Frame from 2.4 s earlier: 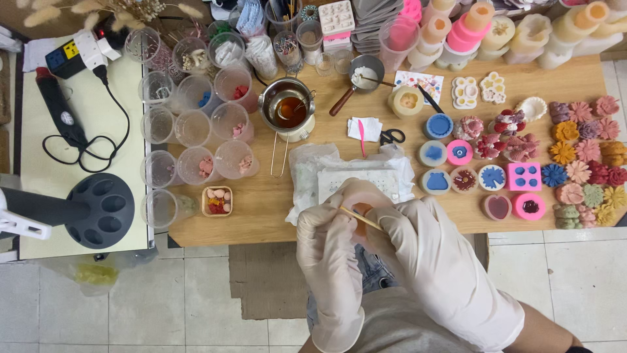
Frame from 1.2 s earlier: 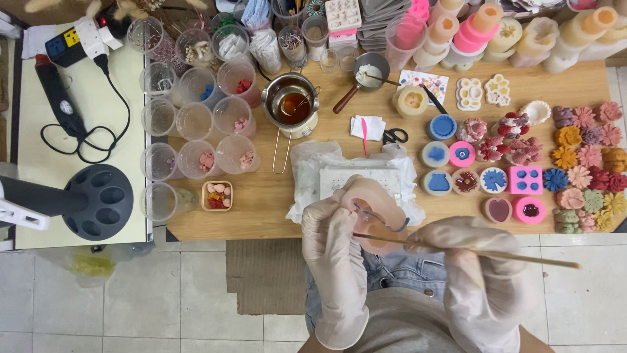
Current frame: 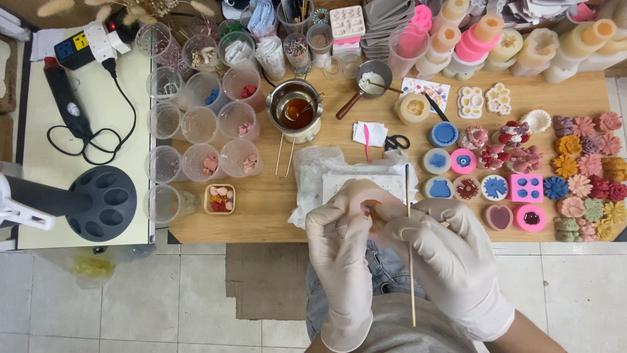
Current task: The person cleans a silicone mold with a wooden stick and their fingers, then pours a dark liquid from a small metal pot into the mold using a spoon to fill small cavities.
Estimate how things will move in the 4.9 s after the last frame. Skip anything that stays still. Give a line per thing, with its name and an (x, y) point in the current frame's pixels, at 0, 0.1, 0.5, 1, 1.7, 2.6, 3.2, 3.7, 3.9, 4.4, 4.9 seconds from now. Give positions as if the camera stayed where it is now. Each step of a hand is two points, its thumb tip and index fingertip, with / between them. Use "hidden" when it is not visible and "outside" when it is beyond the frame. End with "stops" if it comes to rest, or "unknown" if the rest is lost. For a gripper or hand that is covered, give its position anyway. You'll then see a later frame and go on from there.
pale pink translucent silicone mold: (370, 206) (371, 208) (378, 220) (379, 223) (383, 222) (388, 224) (387, 239) stops
thin wooden stick: (410, 245) (407, 249) (422, 262) (428, 268) (422, 272) (493, 281) (500, 297) (486, 294) (482, 296) (469, 293) (455, 297)
left hand: (363, 220)/(344, 209) (359, 225)/(342, 212) (353, 235)/(344, 224) (358, 245)/(346, 237) (368, 243)/(358, 242) (357, 224)/(350, 210) (385, 244)/(361, 216) stops
right hand: (391, 241)/(398, 229) (390, 240)/(395, 229) (400, 255)/(406, 235) (392, 266)/(431, 252) (402, 263)/(418, 264) (440, 287)/(445, 254) (447, 279)/(447, 268) (449, 279)/(443, 272) (434, 275)/(438, 274) (425, 277)/(432, 261) (423, 272)/(428, 263)

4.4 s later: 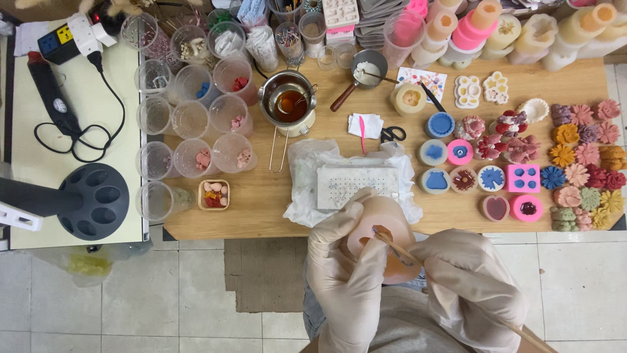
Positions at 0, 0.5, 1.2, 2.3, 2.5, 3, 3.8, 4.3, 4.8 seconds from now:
pale pink translucent silicone mold: (384, 239) (384, 240) (383, 241) (387, 243) (389, 243) (387, 242) (388, 245) (397, 247) (386, 247)
thin wooden stick: (465, 293) (451, 296) (455, 294) (477, 296) (482, 295) (473, 293) (471, 298) (501, 292) (466, 292)
left hand: (381, 243)/(356, 216) (380, 241)/(356, 214) (382, 241)/(357, 217) (379, 242)/(361, 215) (381, 243)/(362, 215) (379, 239)/(359, 214) (385, 245)/(367, 221) (390, 251)/(370, 221) (376, 243)/(361, 217)
right hand: (421, 277)/(428, 261) (420, 271)/(425, 262) (429, 275)/(423, 265) (437, 269)/(439, 259) (447, 268)/(444, 260) (441, 270)/(434, 261) (425, 262)/(433, 262) (431, 259)/(435, 255) (453, 281)/(451, 275)

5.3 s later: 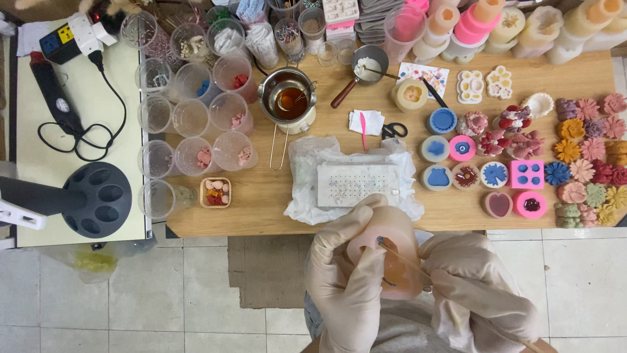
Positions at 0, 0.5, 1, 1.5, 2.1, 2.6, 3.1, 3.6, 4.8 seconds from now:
pale pink translucent silicone mold: (388, 251) (390, 253) (383, 249) (391, 255) (414, 282) (411, 281) (416, 291) (420, 301) (363, 229)
thin wooden stick: (460, 298) (457, 300) (422, 281) (418, 277) (438, 305) (436, 306) hidden hidden (410, 241)
left hand: (383, 249)/(363, 220) (384, 250)/(367, 222) (376, 249)/(360, 218) (374, 265)/(370, 226) (396, 289)/(388, 262) (393, 291)/(389, 269) (385, 295)/(388, 279) (399, 294)/(384, 266) (367, 241)/(341, 213)
right hand: (430, 292)/(436, 275) (437, 283)/(437, 275) (413, 279)/(400, 273) (414, 284)/(418, 277) (446, 307)/(455, 303) (445, 308)/(450, 302) (440, 306)/(447, 295) (426, 311)/(429, 287) (413, 249)/(419, 226)

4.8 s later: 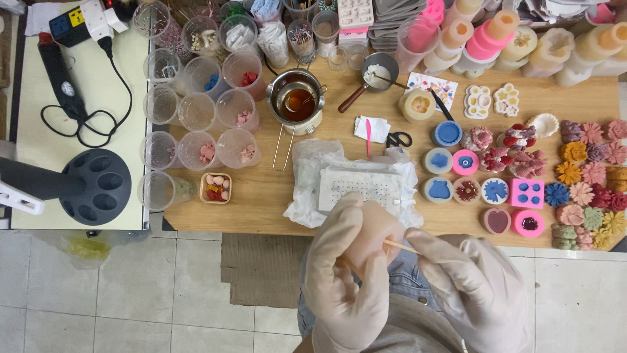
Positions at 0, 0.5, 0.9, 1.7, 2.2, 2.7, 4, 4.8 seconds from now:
pale pink translucent silicone mold: (372, 238) (405, 260) (412, 271) (395, 249) (375, 221) (374, 208) (354, 191) (353, 192)
thin wooden stick: (416, 252) (434, 266) (429, 262) (417, 254) (384, 217) (381, 196) hidden hidden
left hand: (375, 250)/(352, 221) (423, 278)/(391, 246) (419, 297)/(397, 262) (403, 267)/(377, 239) (352, 207)/(353, 201) (351, 192)/(357, 190) (333, 188)/(333, 185) (330, 196)/(329, 190)
right hand: (418, 259)/(427, 237) (424, 265)/(442, 262) (425, 281)/(449, 275) (415, 255)/(435, 251) (384, 230)/(393, 218) (382, 208)/(391, 197) (356, 191)/(356, 186) (376, 188)/(368, 180)

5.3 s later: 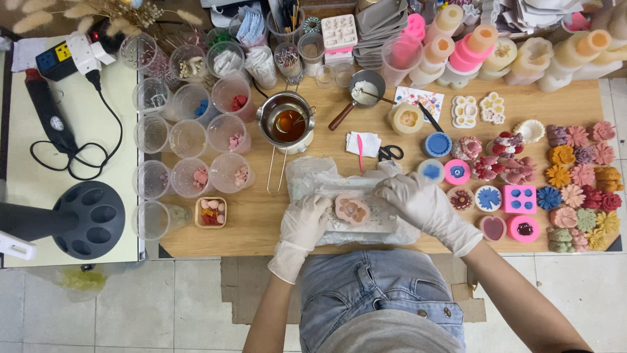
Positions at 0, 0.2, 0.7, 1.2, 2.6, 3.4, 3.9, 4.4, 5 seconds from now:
thin wooden stick: hidden (405, 169) (414, 143) (379, 125) (367, 141) stops
left hand: (325, 213)/(327, 207) (329, 213)/(328, 199) (330, 216)/(333, 204) (331, 209)/(329, 204) (330, 211)/(331, 197) (331, 209)/(332, 199) (352, 227)/(346, 189) (357, 229)/(349, 185) (362, 228)/(349, 189)
right hand: (384, 204)/(381, 193) (409, 176)/(413, 166) (416, 152)/(421, 150) (368, 139)/(374, 136) (348, 218)/(349, 204) (357, 210)/(362, 208) (356, 219)/(354, 205) (366, 218)/(367, 205) (358, 218)/(361, 207)

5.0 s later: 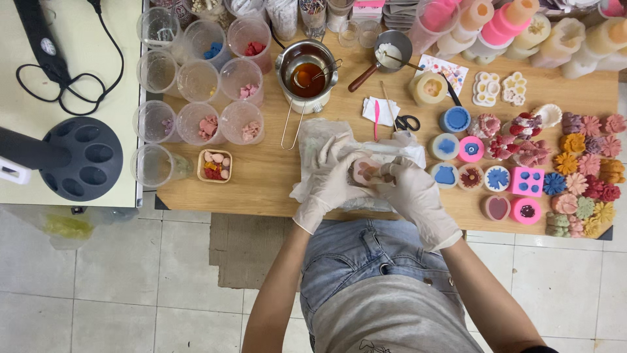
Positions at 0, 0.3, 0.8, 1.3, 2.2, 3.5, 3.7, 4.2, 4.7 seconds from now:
pale pink translucent silicone mold: (368, 173) (368, 174) (369, 174) (373, 176) (370, 177) (352, 184) stops
left hand: (374, 197)/(365, 156) (373, 196)/(365, 157) (372, 197)/(366, 159) (374, 199)/(367, 160) (378, 201)/(367, 161) (338, 196)/(332, 173) (300, 153)/(285, 135) (295, 123)/(302, 125) (294, 116)/(313, 119)
right hand: (373, 185)/(376, 175) (376, 182)/(379, 175) (379, 184)/(385, 179) (395, 193)/(392, 181) (387, 192)/(387, 183) (360, 211)/(371, 163) (377, 154)/(384, 124) (329, 67)/(350, 59) (316, 113)/(315, 124)

